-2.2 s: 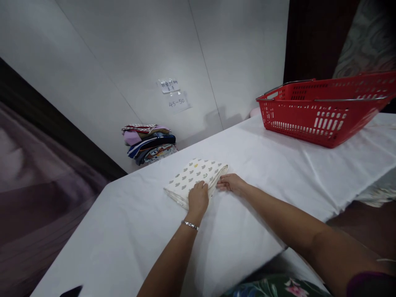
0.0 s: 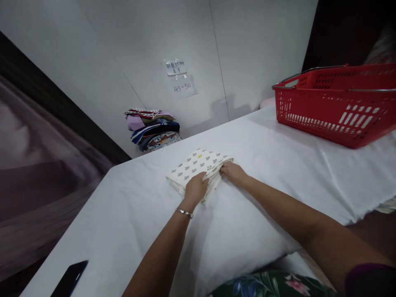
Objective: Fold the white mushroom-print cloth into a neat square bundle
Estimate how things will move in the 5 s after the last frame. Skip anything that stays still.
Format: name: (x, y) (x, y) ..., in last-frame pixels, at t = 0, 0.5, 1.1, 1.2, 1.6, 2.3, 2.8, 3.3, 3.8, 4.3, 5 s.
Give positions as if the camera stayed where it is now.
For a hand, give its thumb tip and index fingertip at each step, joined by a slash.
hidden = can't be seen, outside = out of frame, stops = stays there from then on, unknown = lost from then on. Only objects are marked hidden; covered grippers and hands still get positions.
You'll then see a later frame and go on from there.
left hand: (206, 180)/(206, 173) (206, 180)/(208, 175) (210, 176)/(208, 175) (209, 175)/(207, 174) (202, 168)/(200, 166) (203, 171)/(200, 166) (202, 172)/(200, 166) unknown
right hand: (222, 172)/(219, 173) (222, 173)/(220, 174) (221, 173)/(220, 174) (220, 174)/(220, 175) (220, 174)/(219, 175) (224, 176)/(223, 176) (221, 178)/(220, 177) (218, 182)/(217, 181) (219, 181)/(219, 182) (220, 182)/(218, 182) (226, 156)/(226, 157)

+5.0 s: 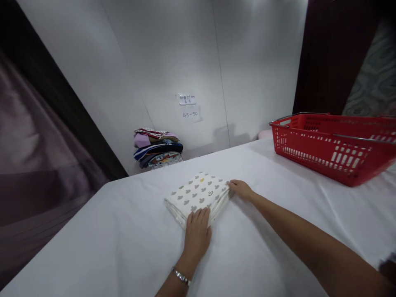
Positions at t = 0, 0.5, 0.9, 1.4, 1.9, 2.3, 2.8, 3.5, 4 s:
white mushroom-print cloth: (198, 194) (208, 199) (219, 207) (217, 207) stops
left hand: (205, 227)/(211, 210) (202, 236)/(208, 218) (197, 222)/(197, 218) (196, 219)/(190, 216) (192, 220)/(188, 218) (188, 223)/(187, 219) (188, 222)/(187, 219) (188, 220)/(188, 218) (190, 219)/(188, 216)
right hand: (228, 183)/(229, 183) (234, 194)/(237, 195) (245, 202)/(248, 202) (215, 212)/(213, 201) (201, 205)/(198, 195) (187, 201)/(186, 194) (181, 203)/(182, 194) (195, 215)/(194, 202) (232, 193)/(232, 184)

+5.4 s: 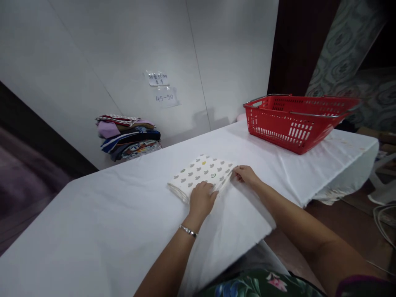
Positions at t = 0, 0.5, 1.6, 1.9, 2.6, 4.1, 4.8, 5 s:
white mushroom-print cloth: (201, 176) (202, 177) (201, 177) (200, 176) (200, 179) (199, 187) (202, 189) (202, 189)
left hand: (216, 191)/(214, 188) (216, 192)/(219, 186) (217, 194)/(218, 191) (217, 194)/(217, 192) (221, 208)/(218, 190) (174, 200)/(172, 208) (195, 180)/(190, 172) (191, 177)/(186, 171)
right hand: (234, 170)/(236, 173) (228, 178)/(229, 181) (236, 170)/(233, 165) (235, 168)/(230, 166) (220, 173)/(214, 163) (225, 209)/(209, 203) (206, 176)/(210, 165) (208, 173)/(211, 164)

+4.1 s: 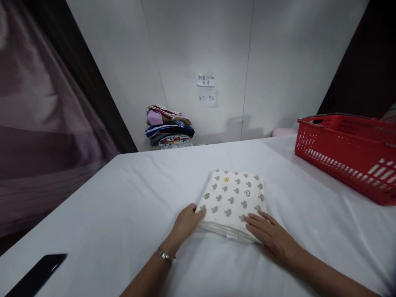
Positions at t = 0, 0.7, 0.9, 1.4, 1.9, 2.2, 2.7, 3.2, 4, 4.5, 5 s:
white mushroom-print cloth: (233, 200) (232, 202) (232, 202) (228, 196) (215, 175) (218, 173) (220, 173) (222, 176) (220, 176) (219, 175) (220, 173)
left hand: (204, 206)/(199, 212) (227, 190)/(222, 179) (224, 185)/(218, 176) (214, 170)/(208, 170) (207, 169)/(198, 163) (210, 180)/(207, 174) (217, 198)/(218, 185) (233, 193)/(234, 183) (244, 189)/(240, 181) (241, 178)/(237, 185) (243, 180)/(243, 177)
right hand: (261, 239)/(244, 226) (238, 189)/(245, 177) (242, 187)/(246, 177) (247, 174)/(247, 165) (221, 171)/(220, 161) (219, 185)/(218, 177) (247, 186)/(247, 175) (252, 190)/(251, 180) (249, 184)/(247, 177) (243, 178)/(243, 183) (244, 180)/(242, 181)

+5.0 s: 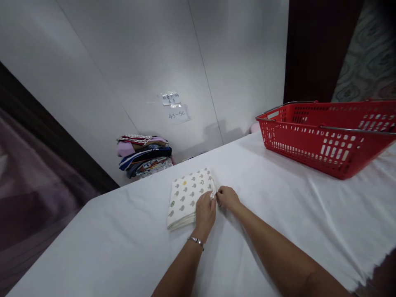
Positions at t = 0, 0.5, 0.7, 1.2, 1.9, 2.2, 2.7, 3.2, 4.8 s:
left hand: (213, 197)/(214, 193) (216, 206)/(216, 194) (214, 205)/(215, 193) (209, 202)/(214, 194) (213, 206)/(217, 195) (210, 187)/(212, 191) (208, 181)/(209, 182) (209, 178)/(210, 180) (212, 196)/(213, 188)
right hand: (218, 193)/(217, 196) (218, 195)/(219, 199) (217, 195)/(219, 198) (216, 197)/(217, 201) (215, 193)/(216, 199) (216, 189)/(217, 194) (215, 184)/(211, 186) unknown

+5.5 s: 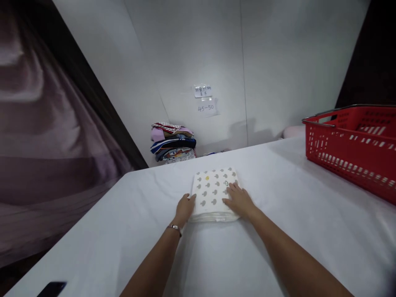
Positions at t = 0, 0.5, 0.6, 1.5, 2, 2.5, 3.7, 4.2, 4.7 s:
white mushroom-print cloth: (215, 193) (224, 212) (225, 213) (223, 209) (223, 208) (216, 212) (209, 216) stops
left hand: (194, 195)/(190, 195) (208, 225)/(201, 218) (206, 225)/(199, 218) (188, 195)/(192, 191) (189, 194)/(191, 188) (194, 205)/(197, 194) (235, 222)/(233, 202) (246, 213)/(240, 200) (230, 204)/(231, 199)
right hand: (225, 199)/(226, 190) (224, 202)/(223, 190) (221, 202)/(221, 191) (220, 210)/(221, 197) (224, 201)/(224, 192) (238, 217)/(241, 201) (241, 200)/(241, 196) (241, 205)/(239, 203) (241, 204)/(238, 202)

